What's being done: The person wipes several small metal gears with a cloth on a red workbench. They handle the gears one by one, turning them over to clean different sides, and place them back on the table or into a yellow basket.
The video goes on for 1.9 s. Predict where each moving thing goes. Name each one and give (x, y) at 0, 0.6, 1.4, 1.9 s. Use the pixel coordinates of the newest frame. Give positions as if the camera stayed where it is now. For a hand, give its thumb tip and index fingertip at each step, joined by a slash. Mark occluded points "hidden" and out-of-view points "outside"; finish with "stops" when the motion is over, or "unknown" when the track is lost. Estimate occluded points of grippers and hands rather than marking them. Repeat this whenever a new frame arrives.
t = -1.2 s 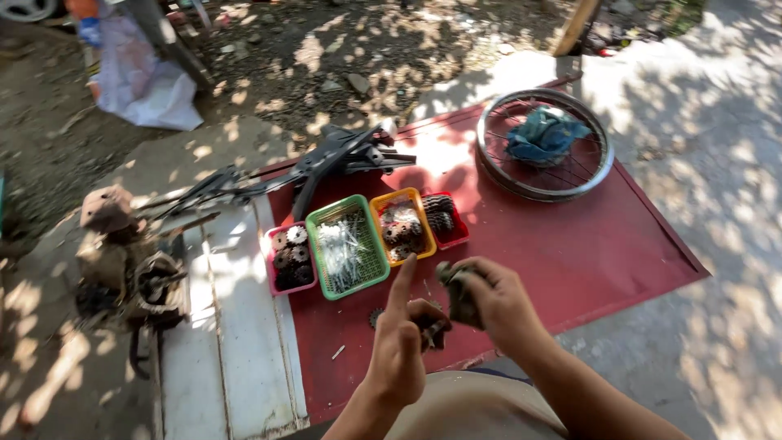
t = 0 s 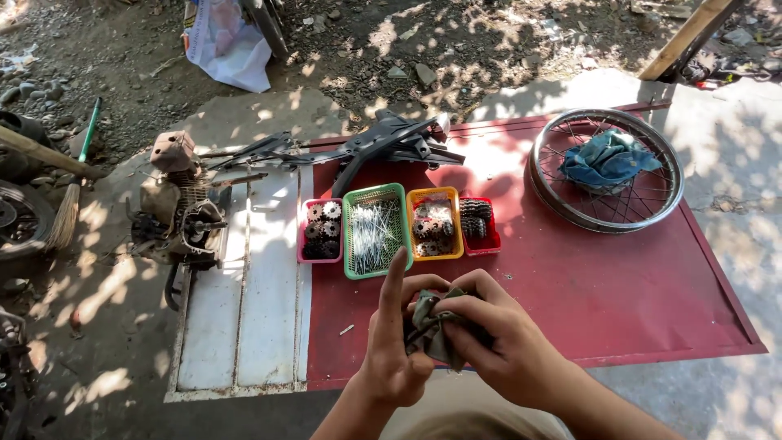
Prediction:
dark green cloth: (442, 328) (474, 305) (522, 362) (511, 359)
left hand: (424, 362)/(404, 252) (461, 330)/(432, 235) (490, 373)/(506, 368) (476, 364)/(485, 357)
right hand: (452, 330)/(434, 312) (478, 307)/(463, 289) (521, 378)/(529, 351) (515, 367)/(518, 353)

